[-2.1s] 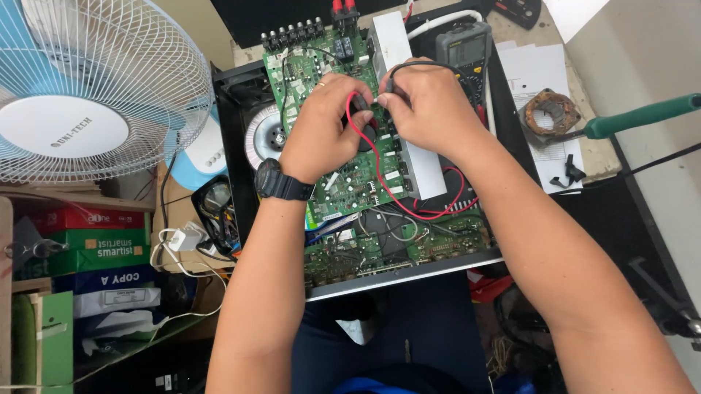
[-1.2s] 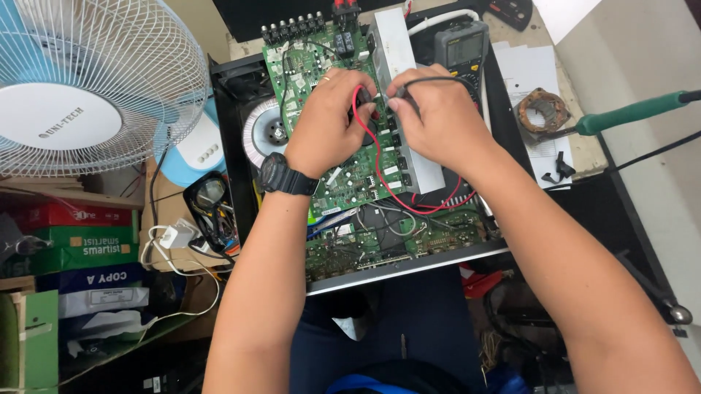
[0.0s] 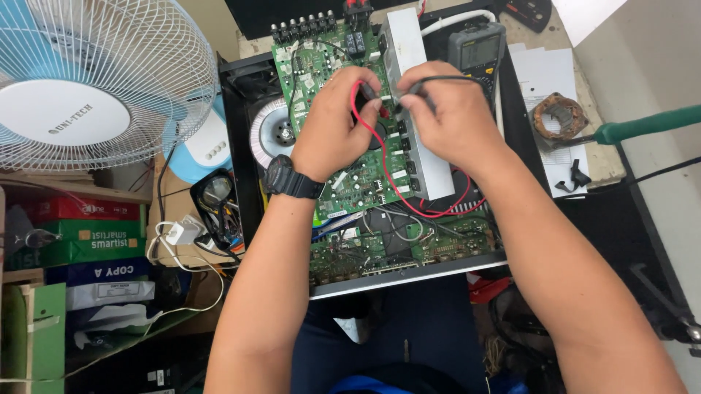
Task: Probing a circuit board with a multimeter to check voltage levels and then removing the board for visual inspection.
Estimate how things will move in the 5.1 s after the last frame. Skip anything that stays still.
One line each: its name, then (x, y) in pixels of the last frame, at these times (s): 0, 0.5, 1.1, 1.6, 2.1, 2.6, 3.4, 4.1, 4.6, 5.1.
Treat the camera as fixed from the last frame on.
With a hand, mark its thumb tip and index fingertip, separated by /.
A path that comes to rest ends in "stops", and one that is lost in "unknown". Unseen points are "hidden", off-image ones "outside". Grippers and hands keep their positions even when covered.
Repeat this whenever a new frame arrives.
red multimeter probe: (373, 100) (364, 84) (350, 93) (341, 82) (339, 81) (340, 81) (340, 81) (342, 82) (351, 86) (351, 79)
black multimeter probe: (414, 93) (442, 93) (426, 98) (421, 111) (413, 112) (415, 111) (417, 107) (418, 104) (486, 163) (515, 185)
left hand: (372, 103)/(376, 92) (367, 88)/(371, 88) (339, 80)/(352, 82) (324, 72)/(333, 71) (323, 69)/(335, 69) (325, 70)/(336, 70) (328, 70)/(338, 70) (329, 70)/(339, 70) (336, 70)/(344, 66) (335, 69)/(344, 63)
right hand: (408, 96)/(403, 96) (447, 84)/(445, 77) (425, 94)/(428, 105) (411, 111)/(404, 111) (404, 112)/(396, 112) (405, 112)/(398, 113) (406, 109)/(401, 111) (409, 108)/(402, 110) (495, 179)/(482, 180) unknown

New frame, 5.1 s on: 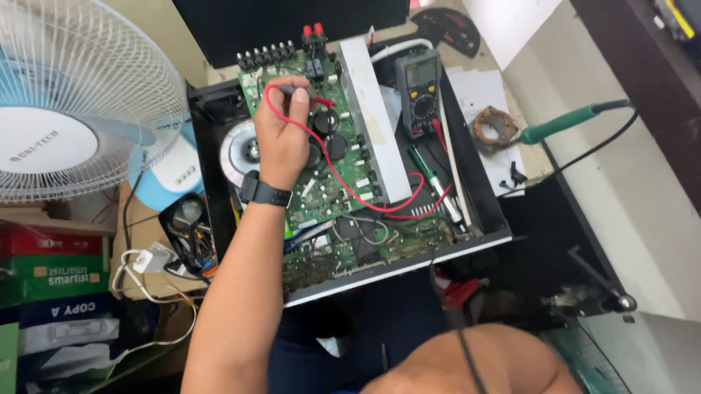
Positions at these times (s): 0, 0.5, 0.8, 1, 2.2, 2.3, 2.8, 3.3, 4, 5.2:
red multimeter probe: (310, 98) (313, 97) (306, 94) (302, 94) (284, 121) (284, 121) (283, 121) (283, 122) (294, 123) (291, 116)
black multimeter probe: (442, 169) (466, 186) (481, 196) (487, 109) (371, 129) (369, 132) (366, 128) stops
left hand: (295, 90)/(303, 85) (302, 90)/(309, 85) (297, 92)/(306, 89) (290, 91)/(301, 91) (274, 119)/(282, 114) (273, 119)/(281, 113) (272, 119)/(280, 113) (272, 121)/(279, 115) (280, 122)/(288, 115) (278, 116)/(283, 109)

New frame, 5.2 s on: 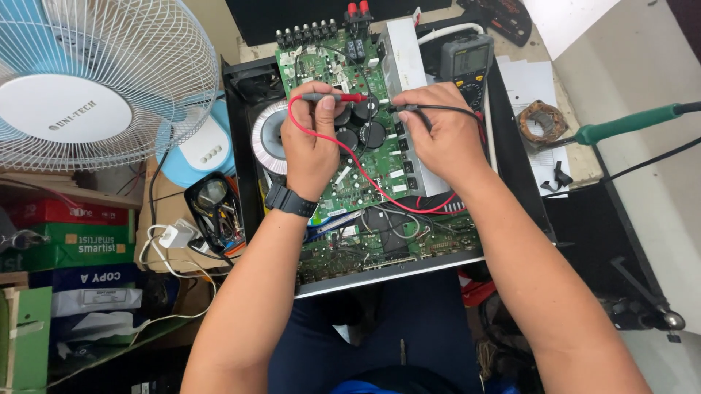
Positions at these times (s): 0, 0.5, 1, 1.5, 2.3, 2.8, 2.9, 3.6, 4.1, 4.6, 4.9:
red multimeter probe: (334, 97) (335, 98) (337, 98) (336, 97) (367, 155) (368, 156) (369, 157) (371, 155) (378, 149) stops
black multimeter probe: (414, 112) (414, 111) (420, 110) (420, 117) (417, 132) (415, 134) (415, 134) (415, 133) (414, 131) stops
left hand: (322, 96)/(326, 89) (322, 97)/(327, 89) (323, 96)/(328, 89) (325, 97)/(331, 98) (379, 154)/(382, 152) (380, 157)/(385, 150) (380, 157)/(385, 149) (384, 154)/(386, 147) (388, 148)/(387, 144) stops
right hand: (403, 109)/(395, 106) (404, 109)/(395, 106) (405, 109)/(398, 102) (411, 120)/(407, 122) (403, 130)/(395, 128) stops

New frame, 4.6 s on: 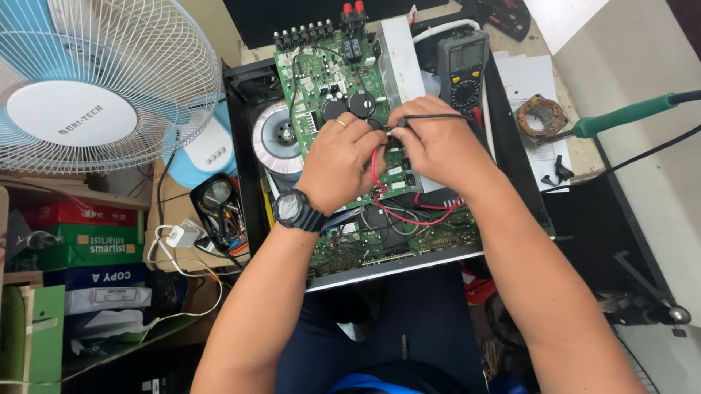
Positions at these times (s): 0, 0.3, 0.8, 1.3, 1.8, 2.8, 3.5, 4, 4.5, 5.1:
black multimeter probe: (405, 126) (407, 125) (406, 125) (406, 125) (406, 124) (406, 123) (406, 123) (404, 123) (410, 143) (409, 176)
left hand: (383, 144)/(382, 143) (383, 146)/(383, 143) (383, 145)/(383, 143) (383, 145)/(383, 142) (382, 146)/(384, 142) (383, 145)/(383, 142) (384, 144)/(384, 140) (384, 147)/(386, 141) (381, 152)/(384, 144) (383, 176)/(382, 165)
right hand: (396, 129)/(391, 127) (397, 127)/(392, 126) (398, 126)/(393, 125) (396, 125)/(391, 124) (396, 126)/(391, 123) (397, 124)/(390, 123) (397, 124)/(391, 123) (394, 126)/(392, 124) (405, 145)/(400, 135) (408, 174)/(399, 162)

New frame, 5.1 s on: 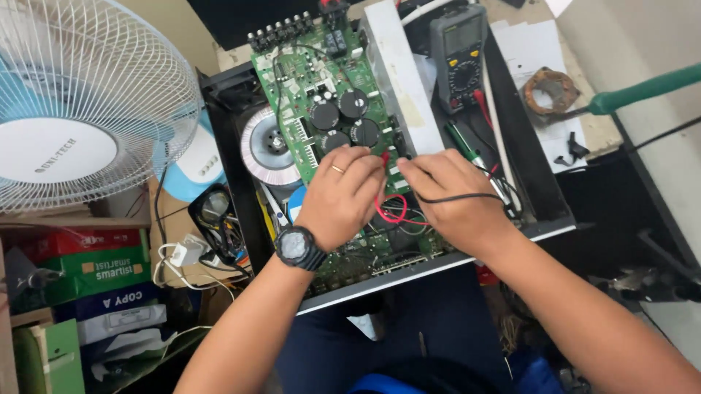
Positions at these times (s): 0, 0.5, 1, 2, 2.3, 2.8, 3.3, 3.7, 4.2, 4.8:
red multimeter probe: (375, 166) (373, 158) (372, 159) (373, 155) (374, 154) (375, 156) (375, 159) (370, 158) (372, 180) (375, 181)
black multimeter probe: (414, 181) (420, 177) (418, 167) (415, 172) (415, 172) (416, 174) (415, 175) (415, 174) (419, 174) (431, 197)
left hand: (386, 183)/(383, 170) (380, 169)/(381, 159) (380, 165)/(378, 155) (379, 160)/(378, 152) (380, 161)/(379, 154) (381, 163)/(379, 155) (380, 164)/(379, 156) (378, 162)/(377, 155) (375, 181)/(374, 177) (378, 182)/(378, 178)
right hand: (412, 178)/(401, 166) (415, 170)/(405, 159) (415, 166)/(405, 155) (411, 167)/(402, 158) (411, 166)/(401, 157) (408, 167)/(400, 161) (407, 168)/(400, 162) (408, 168)/(399, 158) (411, 170)/(402, 159) (421, 189)/(411, 182)

